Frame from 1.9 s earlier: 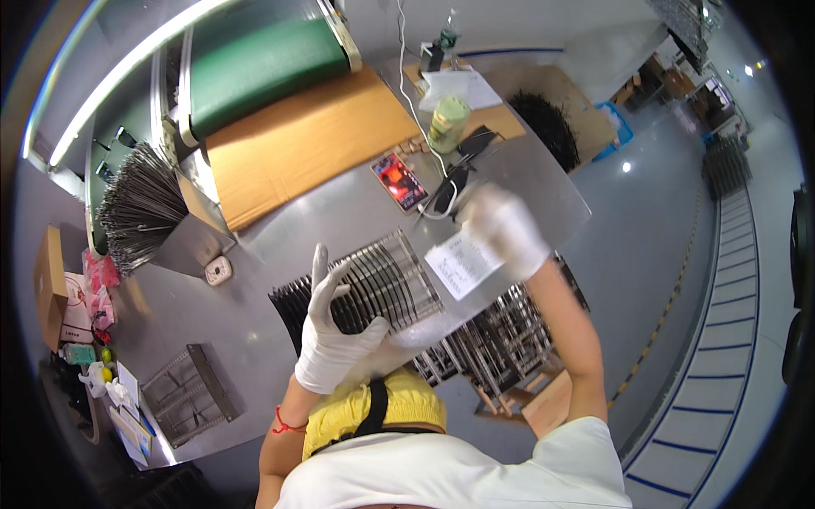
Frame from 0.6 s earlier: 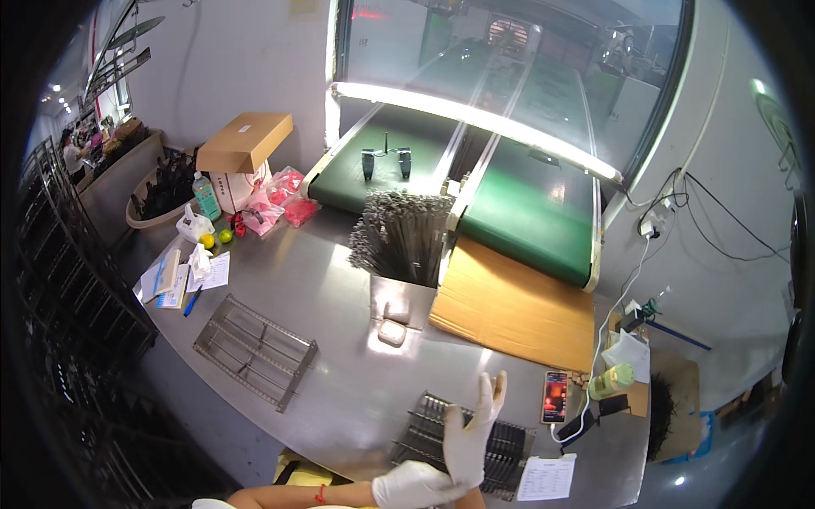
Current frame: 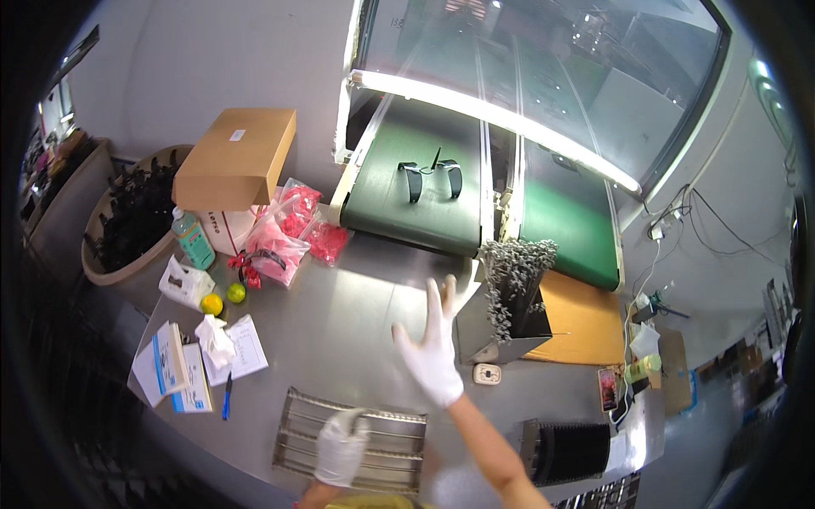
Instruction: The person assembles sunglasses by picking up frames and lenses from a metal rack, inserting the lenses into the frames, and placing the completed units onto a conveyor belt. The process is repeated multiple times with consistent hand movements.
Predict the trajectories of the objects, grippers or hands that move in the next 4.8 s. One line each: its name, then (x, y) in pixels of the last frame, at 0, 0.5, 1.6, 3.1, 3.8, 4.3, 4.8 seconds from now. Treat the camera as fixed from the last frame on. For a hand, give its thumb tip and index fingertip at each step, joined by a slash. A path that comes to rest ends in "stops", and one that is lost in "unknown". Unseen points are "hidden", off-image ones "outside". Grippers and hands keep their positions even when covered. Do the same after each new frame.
black two-lens plastic sprue: (432, 169) (432, 169) (515, 207) (564, 389) (216, 460) (191, 447) (236, 440)
curved dark sunglass lens: (413, 182) (415, 180) (426, 284) (487, 477) (354, 415) (329, 388) (337, 377)
curved dark sunglass lens: (453, 178) (453, 178) (527, 153) (512, 294) (184, 444) (160, 431) (202, 426)
left hand: (363, 424)/(358, 413) (296, 424)/(290, 407) (295, 405)/(286, 387) (387, 416)/(415, 392) (212, 438)/(236, 432) (181, 430)/(204, 430) (251, 441)/(255, 441)
right hand: (400, 330)/(439, 282) (405, 194)/(438, 185) (459, 329)/(482, 277) (541, 458)/(547, 427) (356, 409)/(351, 415) (335, 383)/(346, 390) (348, 391)/(361, 389)

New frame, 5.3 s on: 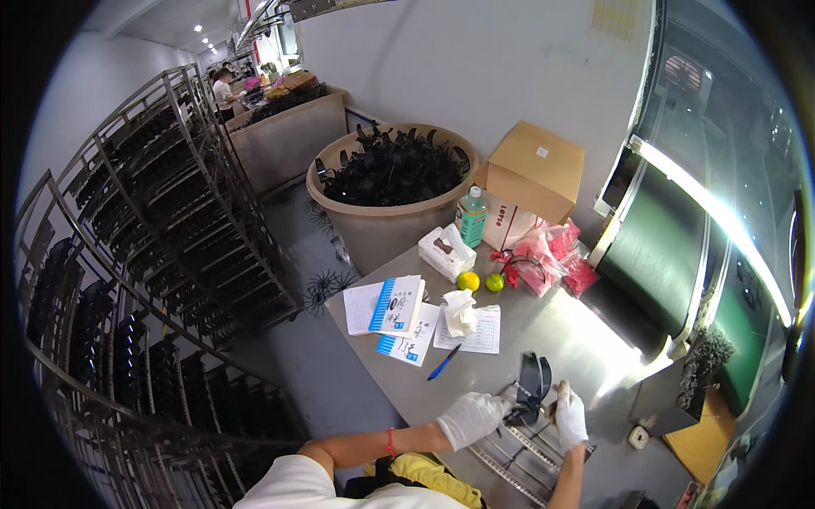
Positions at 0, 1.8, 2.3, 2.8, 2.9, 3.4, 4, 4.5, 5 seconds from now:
metal rack filled with dark lenses: outside outside outside outside outside outside (658, 482) (661, 495) hidden
curved dark sunglass lens: (544, 378) (549, 403) (551, 405) (551, 405) (551, 405) (551, 405) hidden hidden hidden
curved dark sunglass lens: (528, 384) (545, 395) (545, 395) (545, 395) (545, 395) (545, 395) hidden hidden hidden
black cross-shaped four-lens sprue: hidden hidden (777, 346) hidden hidden hidden (743, 288) (737, 347) (720, 477)
wide dark visor lens: hidden hidden hidden hidden hidden hidden (746, 314) (744, 371) hidden
left hand: (495, 414)/(506, 396) (505, 385)/(518, 356) (570, 479)/(576, 461) (605, 508)/(607, 494) (607, 502)/(611, 488) (609, 483)/(625, 466) (616, 476)/(615, 464) (614, 479)/(617, 463) (629, 486)/(629, 467)
right hand: (558, 387)/(549, 396) (555, 394)/(557, 394) (618, 470)/(609, 459) outside outside (742, 409)/(738, 409) (742, 313)/(743, 309) (741, 371)/(745, 368) unknown

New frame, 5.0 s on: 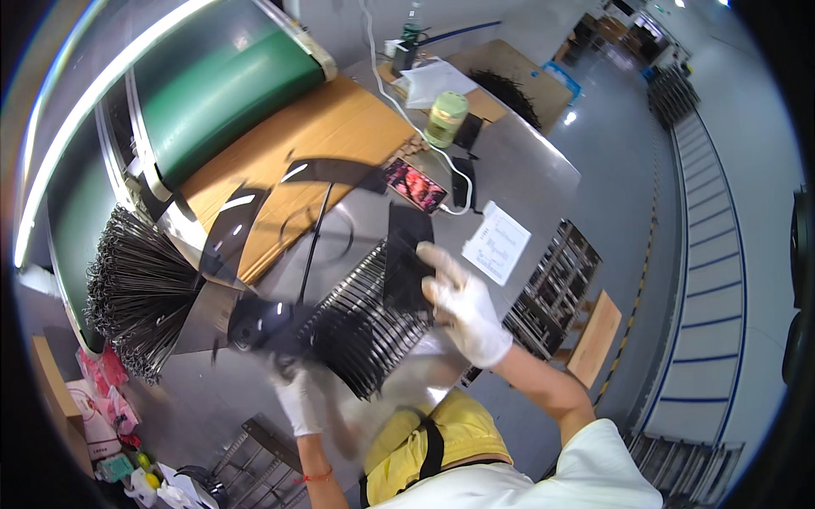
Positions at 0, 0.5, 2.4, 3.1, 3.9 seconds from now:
black cross-shaped four-lens sprue: (316, 235) (350, 345) (350, 375) (436, 357) (299, 418)
wide dark visor lens: hidden hidden hidden (360, 261) (412, 240)
wide dark visor lens: hidden hidden (335, 482) (330, 385) outside
left hand: (307, 364)/(284, 349) (377, 351)/(303, 328) (374, 366)/(384, 319) (390, 323)/(456, 301) (281, 428)/(299, 380)
right hand: (420, 284)/(416, 254) (392, 345)/(372, 310) (435, 248)/(413, 225) (430, 284)/(392, 237) (431, 255)/(420, 242)

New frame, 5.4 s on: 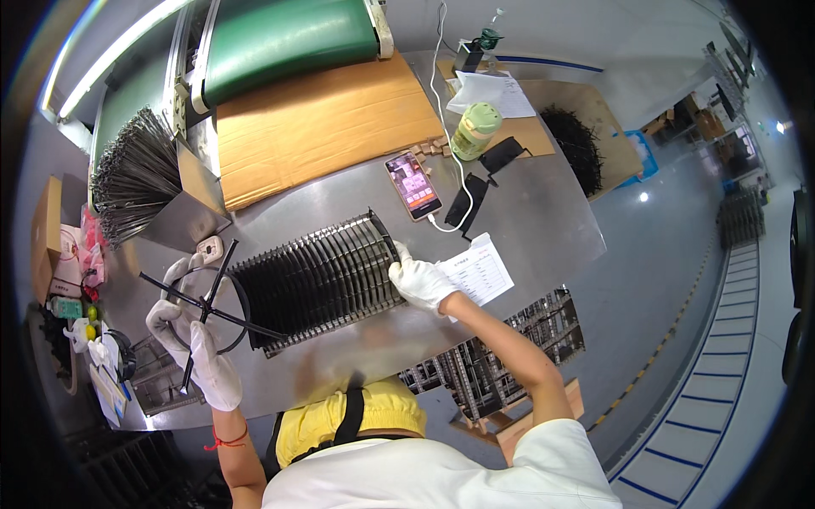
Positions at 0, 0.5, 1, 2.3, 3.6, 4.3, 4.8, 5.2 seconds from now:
metal rack filled with dark lenses: (318, 282) (318, 282) (319, 284) (332, 264) (313, 314) (323, 295) (318, 274) (314, 275)
black cross-shaped four-lens sprue: (206, 309) (356, 295) hidden hidden hidden hidden hidden hidden
thin hooked metal rod: hidden hidden (140, 188) (237, 374) (275, 349) (330, 309) hidden hidden
left hand: (206, 321)/(184, 299) (364, 327)/(332, 289) (150, 188)/(148, 186) (192, 386)/(204, 381) (261, 341)/(275, 343) (300, 343)/(294, 342) (289, 324)/(271, 316) (205, 273)/(198, 267)
right hand: (394, 274)/(401, 269) (394, 297)/(381, 287) (400, 248)/(404, 235) (421, 270)/(426, 266) (314, 309)/(287, 289) (380, 240)/(368, 213) (411, 285)/(414, 270) (414, 293)/(413, 281)

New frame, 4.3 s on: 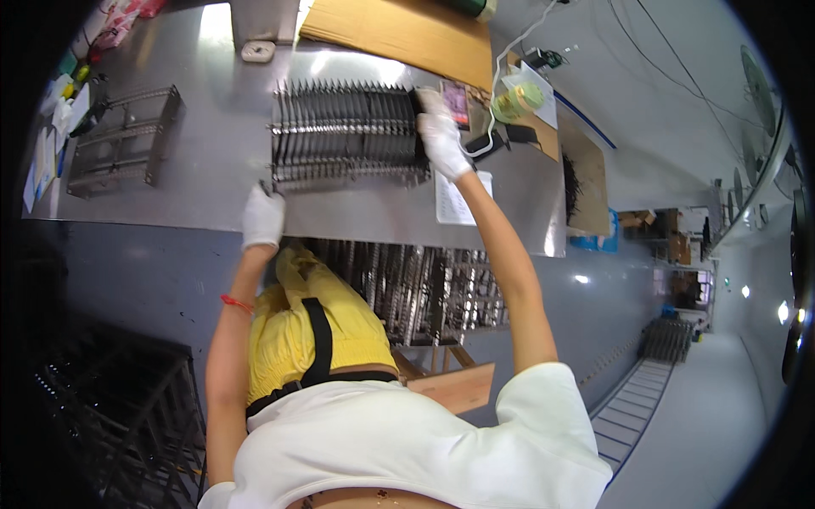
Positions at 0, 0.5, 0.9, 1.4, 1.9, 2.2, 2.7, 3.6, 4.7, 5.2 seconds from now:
metal rack filled with dark lenses: (352, 134) (355, 115) (353, 113) (332, 136) (332, 136) (332, 136) (326, 138) (357, 164) (327, 185) (316, 176)
thin hooked metal rod: hidden hidden hidden outside hidden (233, 69) (243, 43) (298, 123) hidden hidden
left hand: (276, 189)/(266, 190) (273, 167)/(257, 153) (243, 60)/(235, 56) outside unknown
right hand: (423, 122)/(425, 97) (408, 188)/(418, 177) (405, 199)/(409, 188) (409, 230)/(417, 223) (474, 174)/(473, 165) (417, 105)/(421, 87) (323, 108)/(310, 86) (349, 110)/(341, 87) (468, 113)/(468, 112) (477, 114)/(473, 106)

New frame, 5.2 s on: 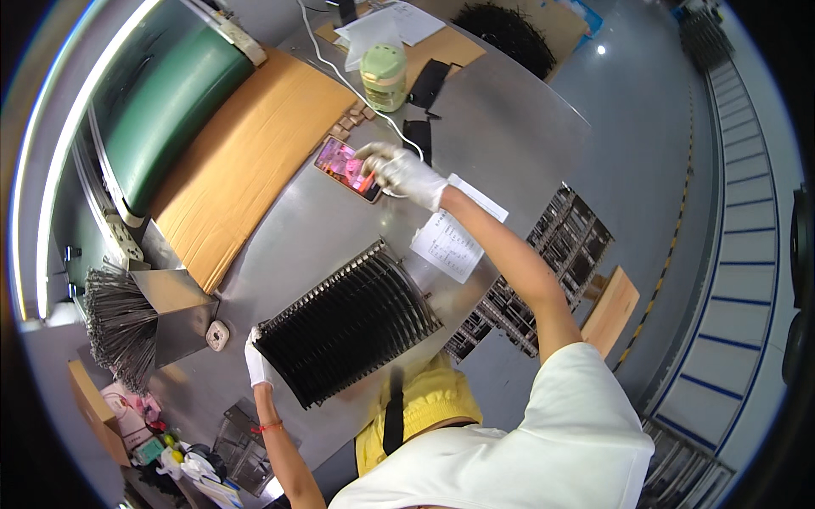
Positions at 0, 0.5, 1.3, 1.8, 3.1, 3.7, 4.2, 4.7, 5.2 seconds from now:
metal rack filled with dark lenses: (346, 324) (347, 319) (280, 286) (248, 314) hidden hidden hidden hidden hidden
small brown tag: (369, 160) (443, 234) hidden hidden hidden hidden hidden hidden hidden
left hand: (259, 331)/(269, 326) (337, 405)/(344, 405) (271, 326)/(287, 325) (289, 371)/(277, 353) outside (297, 471)/(294, 456) (337, 452)/(339, 438) (248, 476)/(250, 466) (267, 482)/(270, 480)
right hand: (368, 167)/(356, 161) (432, 236)/(434, 235) (297, 432)/(279, 432) (285, 391)/(276, 380) unknown

